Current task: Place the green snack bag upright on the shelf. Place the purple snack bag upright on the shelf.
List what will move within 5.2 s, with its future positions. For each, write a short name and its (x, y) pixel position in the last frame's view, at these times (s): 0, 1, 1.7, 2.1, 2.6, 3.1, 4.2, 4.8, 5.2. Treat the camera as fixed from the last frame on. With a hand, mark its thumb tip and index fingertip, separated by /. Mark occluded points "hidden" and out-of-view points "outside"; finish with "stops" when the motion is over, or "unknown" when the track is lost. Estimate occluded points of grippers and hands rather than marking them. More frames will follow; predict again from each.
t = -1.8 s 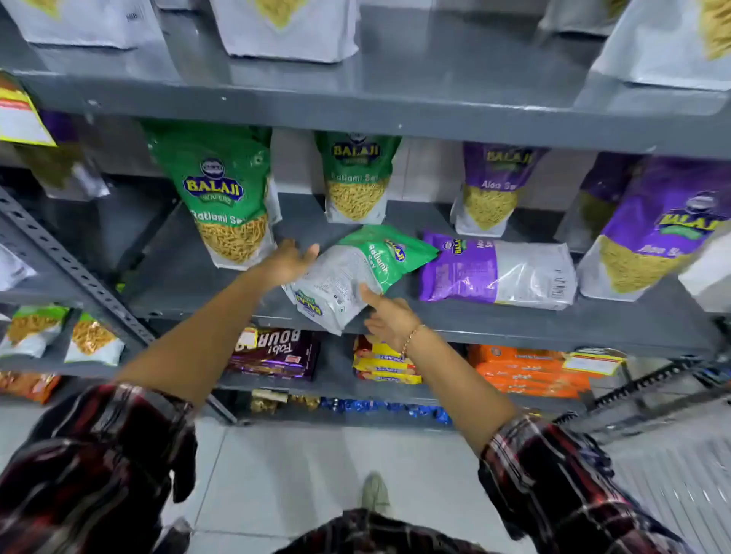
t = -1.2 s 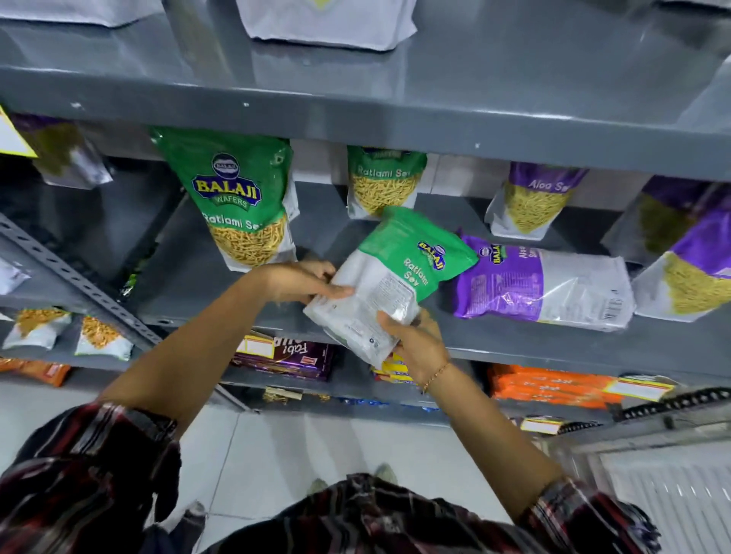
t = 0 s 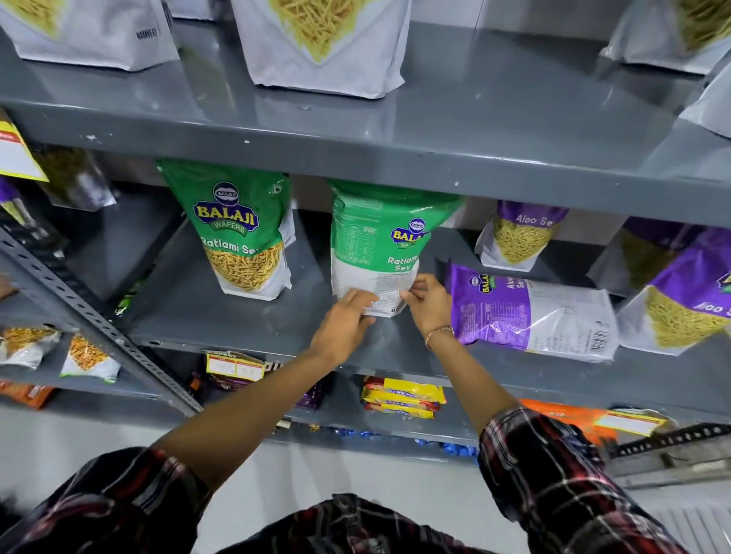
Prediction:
purple Balaji Aloo Sev bag: (531, 314) (531, 314) (520, 314) (519, 316) (531, 284) (561, 271) (557, 268) (562, 275) (571, 307)
left hand: (367, 317)/(373, 300) (334, 280)/(332, 279) (464, 367)/(461, 373) (537, 343)/(526, 349) (534, 312)/(515, 300) (539, 288)/(529, 262) (499, 289)/(496, 273) (535, 333)/(501, 286) (529, 367)/(503, 319)
right hand: (403, 295)/(411, 285) (389, 302)/(408, 269) (549, 286)/(539, 281) (556, 297)/(567, 307) (568, 314)/(563, 298) (559, 310)/(583, 293) (544, 331)/(563, 282) (544, 339)/(558, 309) (551, 376)/(563, 345)

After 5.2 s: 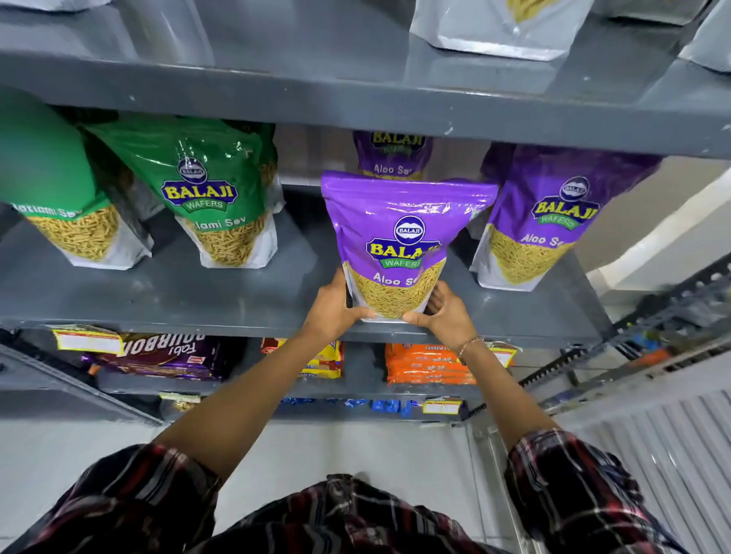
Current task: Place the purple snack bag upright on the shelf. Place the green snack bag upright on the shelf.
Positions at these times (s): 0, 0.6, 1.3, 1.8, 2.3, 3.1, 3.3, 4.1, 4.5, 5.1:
green Balaji Ratlami Sev bag: (208, 196) (208, 196) (208, 196) (208, 196) (208, 196) (208, 196) (212, 195) (174, 245) (154, 256) (91, 256)
purple Balaji Aloo Sev bag: (551, 217) (551, 217) (542, 217) (558, 257) (548, 285) stops
left hand: (378, 311)/(359, 268) (380, 326)/(353, 276) (506, 272)/(477, 247) (517, 313)/(496, 287) (506, 336)/(483, 305) (192, 277)/(164, 250) (205, 254)/(185, 222) (191, 292)/(179, 269) (186, 299)/(176, 275) (82, 276)/(54, 267)
right hand: (402, 320)/(417, 289) (400, 332)/(414, 298) (529, 280)/(543, 249) (546, 323)/(559, 290) (560, 336)/(586, 320) (248, 271)/(272, 253) (240, 255)/(267, 231) (226, 296)/(259, 275) (222, 305)/(257, 286) (88, 319)/(98, 314)

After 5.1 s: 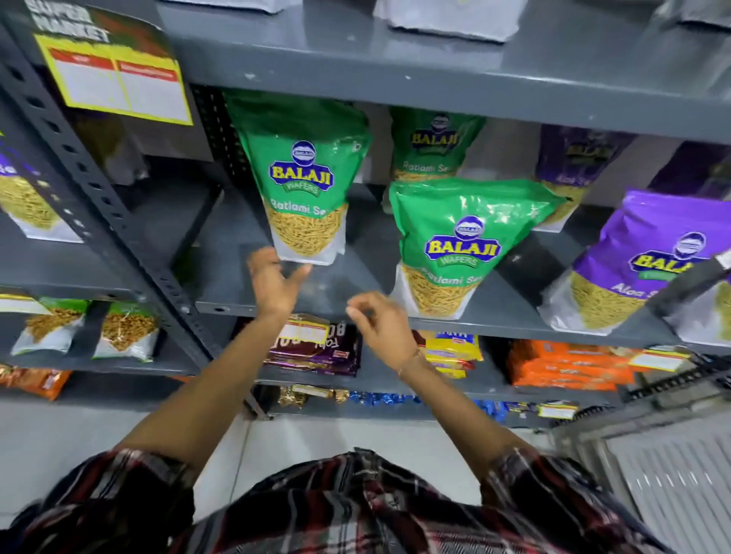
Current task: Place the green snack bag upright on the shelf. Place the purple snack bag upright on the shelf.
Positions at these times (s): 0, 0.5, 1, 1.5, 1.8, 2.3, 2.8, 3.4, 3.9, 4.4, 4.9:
green Balaji Ratlami Sev bag: (303, 180) (315, 187) (289, 216) (285, 218) (283, 218) (284, 219) (284, 232) stops
left hand: (311, 268)/(282, 259) (305, 248)/(283, 226) (278, 281)/(258, 251) (279, 289)/(252, 252) (291, 298)/(271, 260) (290, 298)/(272, 267) (313, 324)/(302, 330) (427, 314)/(403, 286) (468, 330)/(462, 339) (613, 328)/(560, 276) (603, 330)/(556, 278)
right hand: (351, 307)/(352, 303) (330, 249)/(351, 232) (303, 277)/(331, 258) (290, 272)/(338, 227) (317, 172)/(322, 145) (264, 158)/(275, 136) (357, 176)/(376, 149) (450, 171)/(455, 170) (576, 176)/(576, 151) (716, 225)/(713, 209) (719, 218)/(715, 196)

